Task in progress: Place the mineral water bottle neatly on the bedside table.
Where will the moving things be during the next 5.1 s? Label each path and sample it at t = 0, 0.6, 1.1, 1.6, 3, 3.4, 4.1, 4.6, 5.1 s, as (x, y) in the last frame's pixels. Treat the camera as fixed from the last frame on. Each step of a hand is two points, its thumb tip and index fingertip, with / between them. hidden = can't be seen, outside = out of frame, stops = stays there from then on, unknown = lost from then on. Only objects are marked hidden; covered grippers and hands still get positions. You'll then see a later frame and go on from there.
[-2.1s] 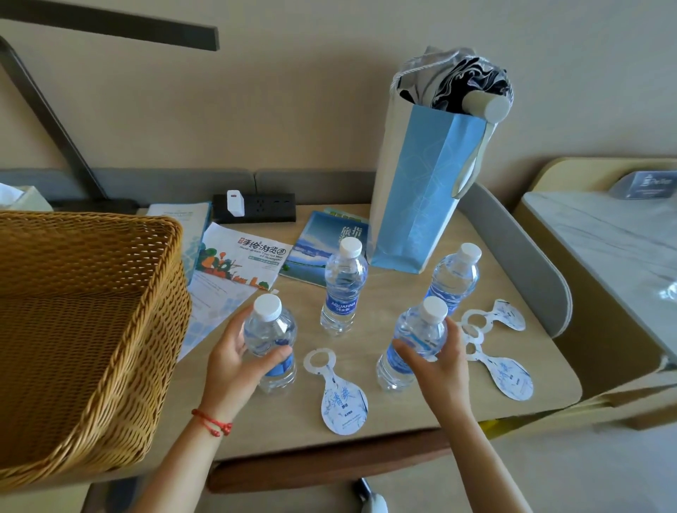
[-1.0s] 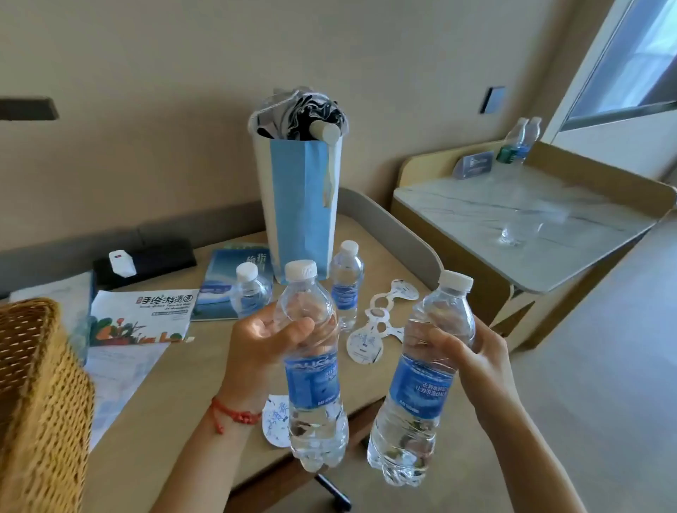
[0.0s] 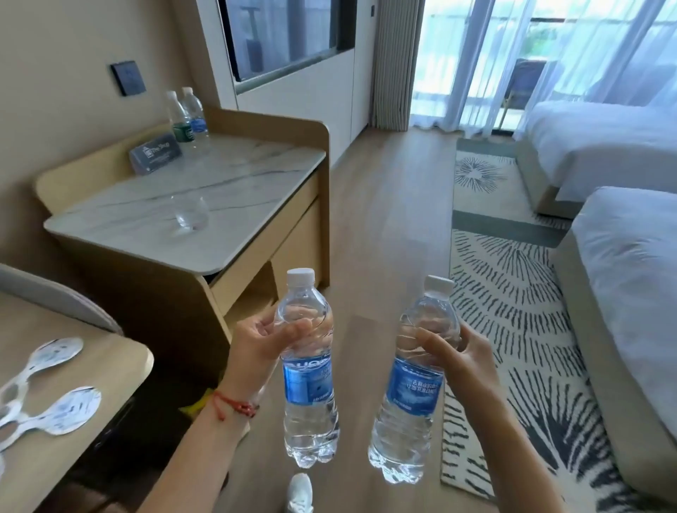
clear water bottle with blue label: (308, 370) (344, 192) (379, 150) (402, 114) (478, 81) (506, 75) (578, 84) (642, 89) outside
clear water bottle with blue label: (416, 381) (397, 199) (416, 149) (431, 114) (492, 83) (514, 81) (587, 89) (652, 95) outside
left hand: (315, 330)/(311, 313) (351, 172)/(351, 172) (384, 134)/(383, 138) (406, 101)/(405, 104) (485, 75)/(485, 75) (514, 71)/(516, 72) (589, 77)/(591, 82) (656, 81)/(656, 89) outside
right hand: (407, 338)/(414, 325) (399, 176)/(403, 180) (416, 134)/(419, 138) (431, 102)/(433, 106) (496, 75)/(499, 80) (520, 74)/(524, 80) (596, 82)/(600, 87) (666, 88)/(669, 92) outside

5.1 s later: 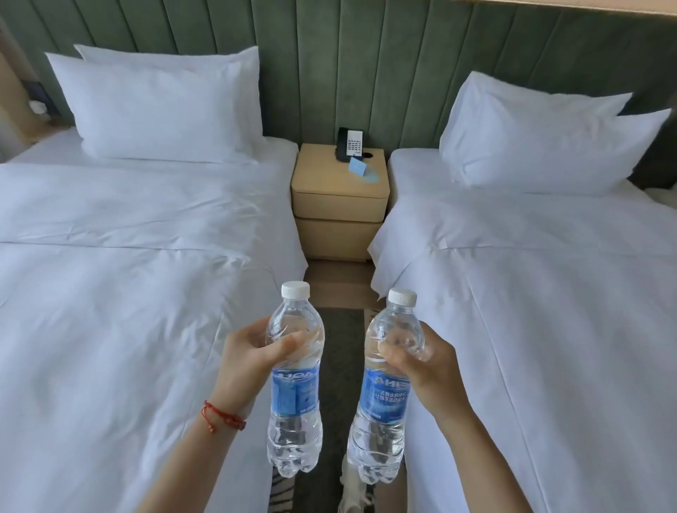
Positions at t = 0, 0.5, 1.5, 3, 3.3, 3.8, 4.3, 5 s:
clear water bottle with blue label: (294, 381) (333, 203) (324, 118) (315, 144) stops
clear water bottle with blue label: (386, 387) (382, 210) (351, 121) (337, 146) stops
left hand: (303, 338)/(306, 326) (340, 174)/(338, 173) (330, 104)/(327, 101) (321, 140)/(314, 134) (320, 143)/(313, 138) (320, 139)/(311, 135) (314, 129)/(308, 126) (292, 147)/(279, 147)
right hand: (384, 344)/(387, 328) (377, 180)/(379, 179) (346, 104)/(350, 104) (329, 141)/(337, 134) (329, 145)/(338, 139) (331, 140)/(340, 137) (333, 129)/(337, 126) (298, 138)/(288, 134)

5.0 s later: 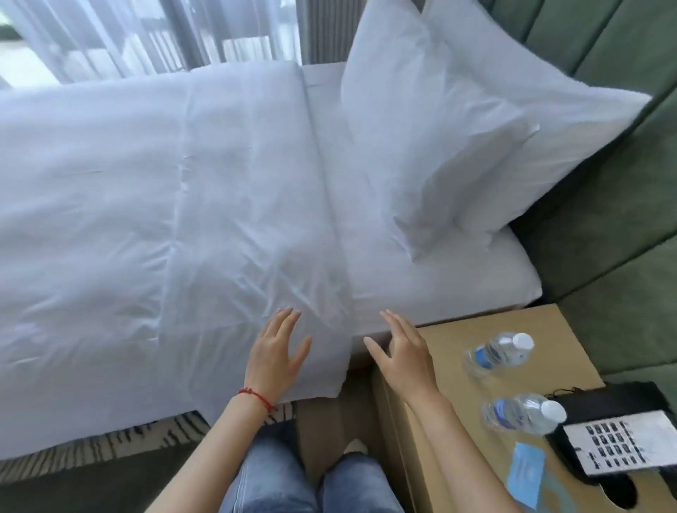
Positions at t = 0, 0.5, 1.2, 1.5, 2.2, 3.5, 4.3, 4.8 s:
left hand: (308, 338)/(299, 312) (34, 404)/(4, 371) outside outside outside unknown
right hand: (367, 335)/(381, 307) (92, 374)/(100, 331) outside outside outside unknown

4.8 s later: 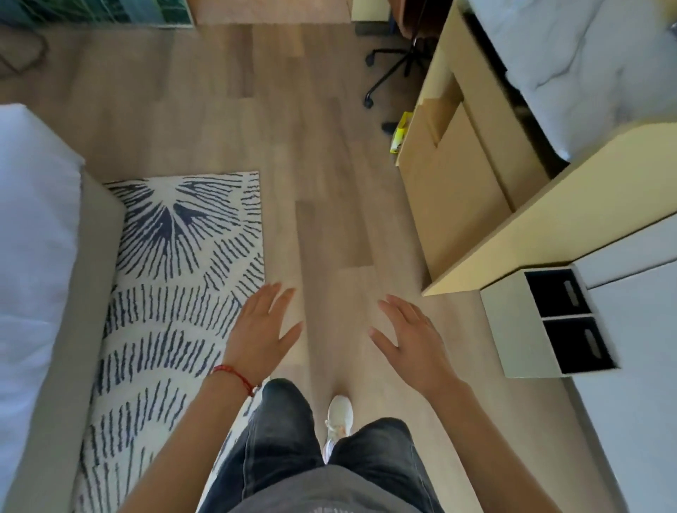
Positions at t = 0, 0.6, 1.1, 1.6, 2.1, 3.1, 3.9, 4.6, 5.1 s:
left hand: (299, 323)/(289, 288) (279, 133)/(267, 134) (290, 64)/(282, 52) outside outside outside outside outside outside
right hand: (372, 327)/(378, 298) (322, 146)/(328, 136) (325, 58)/(330, 56) outside outside outside outside outside outside

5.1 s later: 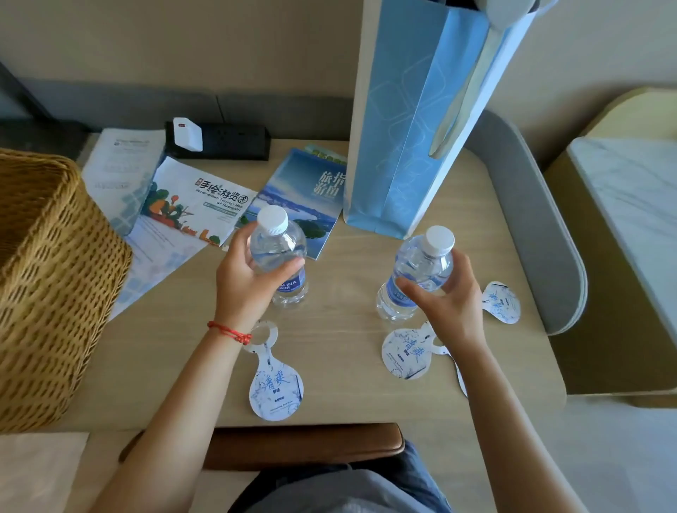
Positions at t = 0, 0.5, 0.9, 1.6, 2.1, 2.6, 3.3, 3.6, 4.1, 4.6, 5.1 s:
clear water bottle with blue label: (279, 259) (280, 266) (317, 304) outside outside outside outside outside outside outside outside
clear water bottle with blue label: (414, 275) (415, 298) (449, 356) outside outside outside outside outside outside outside outside
left hand: (303, 260)/(268, 225) (279, 245)/(273, 237) (320, 274)/(327, 261) outside outside outside outside outside outside outside outside
right hand: (396, 280)/(432, 243) (411, 285)/(427, 267) (476, 344)/(480, 321) outside unknown

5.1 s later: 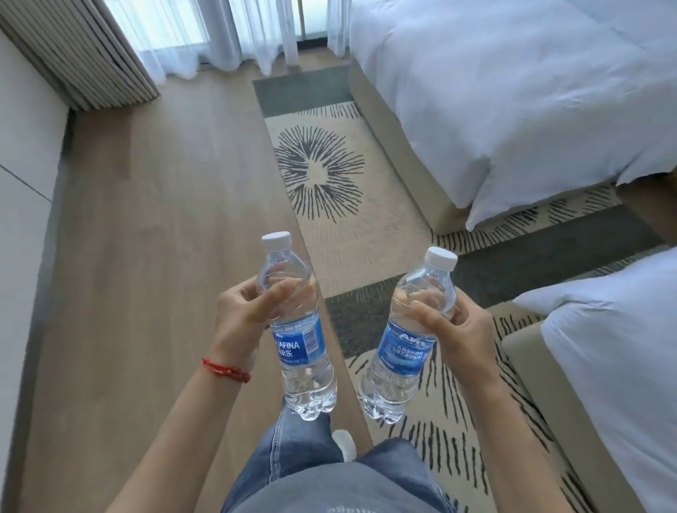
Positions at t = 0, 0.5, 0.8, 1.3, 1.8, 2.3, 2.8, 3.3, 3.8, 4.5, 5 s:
clear water bottle with blue label: (296, 328) (369, 167) (419, 143) (559, 118) (654, 91) outside outside outside outside outside outside
clear water bottle with blue label: (408, 336) (443, 199) (481, 186) (620, 169) outside outside outside outside outside outside outside
left hand: (299, 290)/(298, 279) (388, 144)/(387, 139) (441, 125)/(441, 121) (587, 98)/(579, 109) outside/(667, 85) outside outside outside outside outside outside
right hand: (411, 309)/(413, 294) (456, 176)/(460, 181) (501, 164)/(500, 180) (644, 152)/(641, 164) outside outside outside outside outside outside outside

